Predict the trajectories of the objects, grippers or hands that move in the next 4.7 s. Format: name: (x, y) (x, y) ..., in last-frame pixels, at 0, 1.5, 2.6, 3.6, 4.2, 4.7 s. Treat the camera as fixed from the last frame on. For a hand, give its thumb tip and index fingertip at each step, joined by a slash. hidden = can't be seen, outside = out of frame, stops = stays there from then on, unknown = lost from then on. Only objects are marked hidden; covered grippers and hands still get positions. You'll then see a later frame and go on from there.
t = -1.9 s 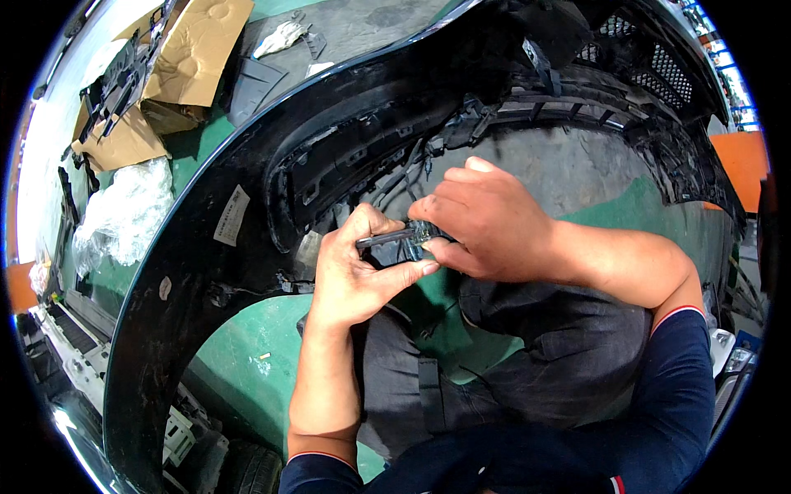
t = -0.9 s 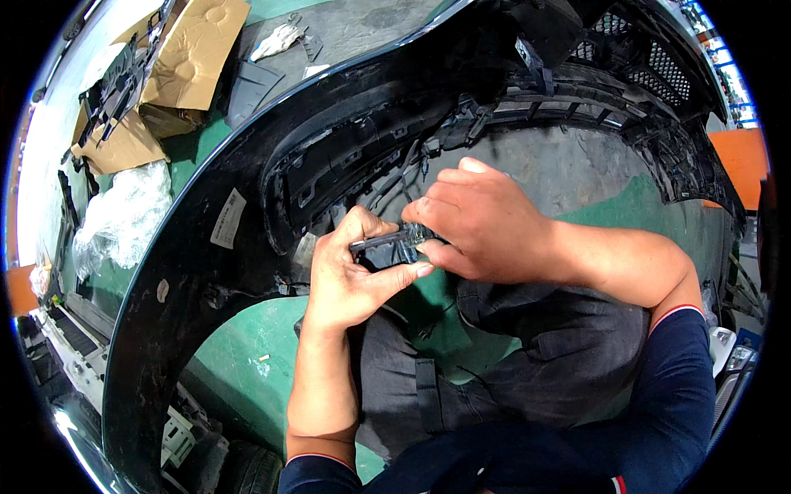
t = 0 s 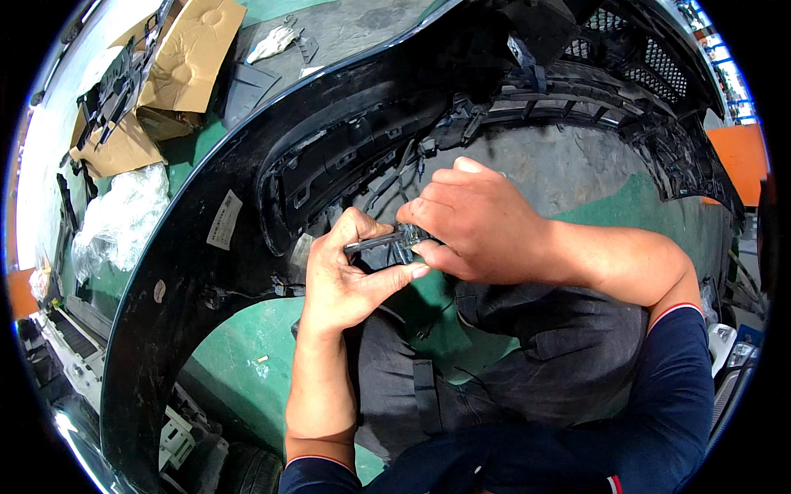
small black plastic housing: (386, 249) (384, 249) (348, 242) (354, 241) stops
left hand: (430, 278)/(385, 244) (425, 273)/(385, 244) (383, 259)/(352, 235) (389, 256)/(357, 238) stops
right hand: (429, 249)/(408, 217) (426, 251)/(416, 215) (394, 241)/(386, 210) (396, 241)/(395, 213) (395, 244)/(389, 221) (395, 242)/(390, 217)

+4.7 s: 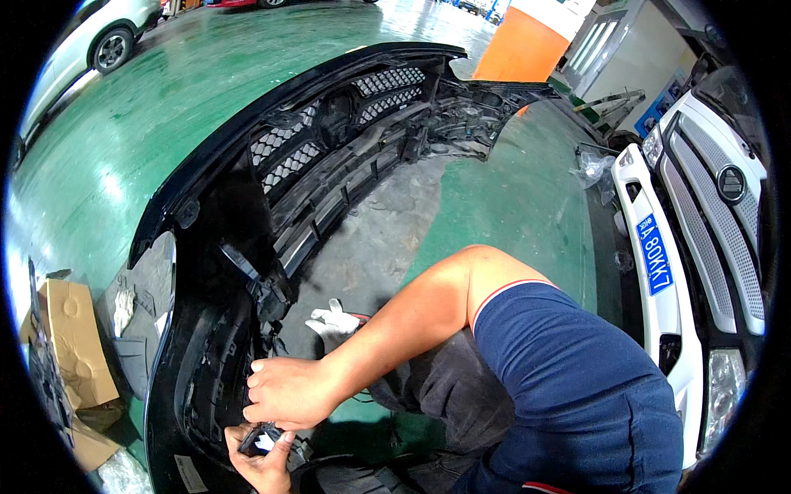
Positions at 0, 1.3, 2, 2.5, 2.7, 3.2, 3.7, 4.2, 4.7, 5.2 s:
small black plastic housing: (260, 440) (274, 438) (273, 433) (272, 434) (273, 435) (276, 435) stops
left hand: (291, 434)/(262, 433) (304, 433)/(272, 432) (305, 430)/(271, 427) (311, 432)/(272, 432) stops

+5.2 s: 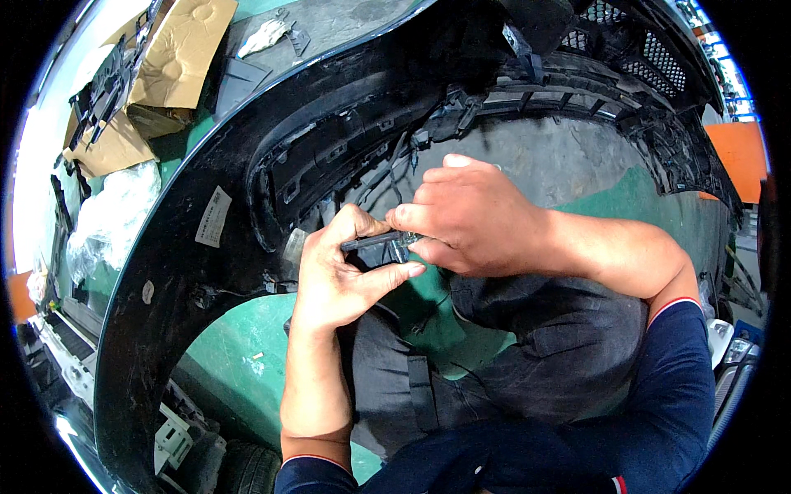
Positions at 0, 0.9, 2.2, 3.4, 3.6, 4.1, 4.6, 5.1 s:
right hand: (420, 245)/(412, 225) (423, 246)/(416, 228) (424, 248)/(417, 222) (415, 260)/(412, 223) (419, 259)/(412, 222) (424, 243)/(412, 217) stops

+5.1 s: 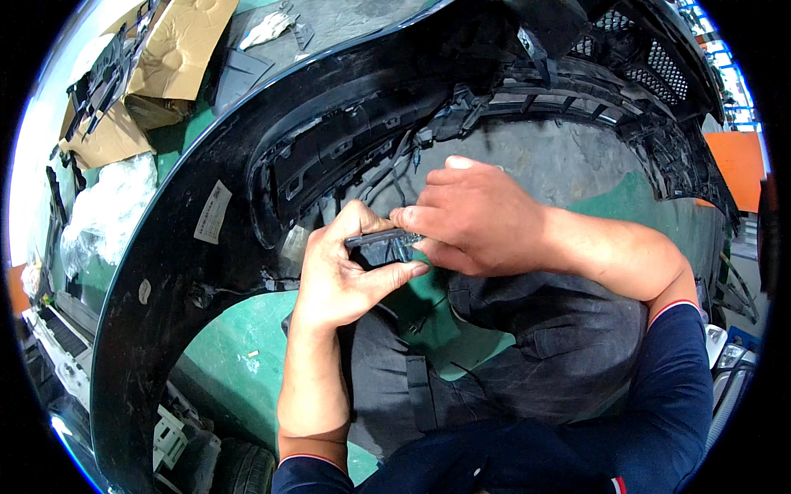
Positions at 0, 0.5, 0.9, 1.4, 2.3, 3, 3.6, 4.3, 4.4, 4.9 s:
small black plastic housing: (383, 247) (372, 251) (352, 247) (348, 247) (347, 244) (348, 244) (352, 244) (375, 257) (381, 255) (386, 252)
left hand: (428, 277)/(386, 243) (411, 272)/(375, 240) (387, 263)/(357, 238) (387, 264)/(355, 240) (381, 263)/(355, 240) (379, 264)/(355, 240) (385, 266)/(358, 240) (408, 274)/(374, 247) (412, 274)/(381, 247) (414, 273)/(385, 243)
right hand: (428, 247)/(421, 228) (413, 249)/(399, 226) (394, 254)/(391, 230) (390, 252)/(389, 231) (388, 250)/(383, 228) (390, 251)/(383, 228) (394, 251)/(394, 229) (420, 255)/(397, 226) (424, 256)/(402, 227) (428, 252)/(410, 225)

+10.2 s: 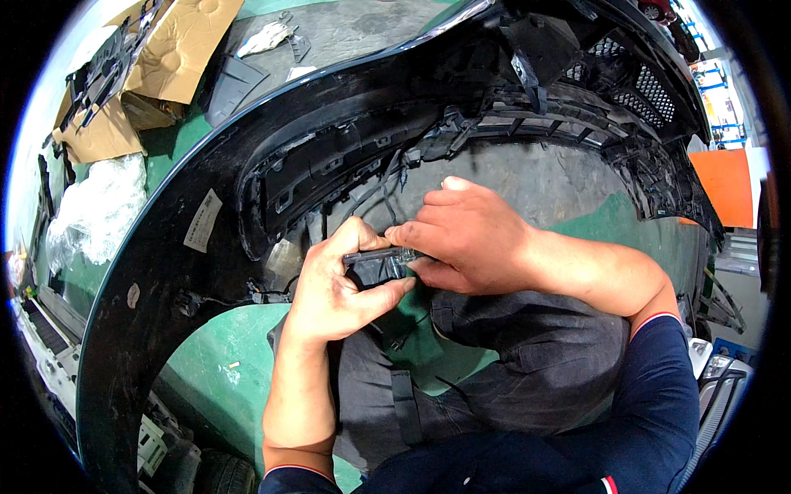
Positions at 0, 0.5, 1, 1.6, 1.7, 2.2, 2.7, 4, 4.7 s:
left hand: (409, 287)/(380, 259) (407, 289)/(380, 258) (403, 281)/(378, 255) (404, 285)/(377, 256) (406, 289)/(375, 258) (405, 285)/(377, 258) (405, 287)/(380, 258) (409, 293)/(378, 220) (416, 288)/(381, 249)

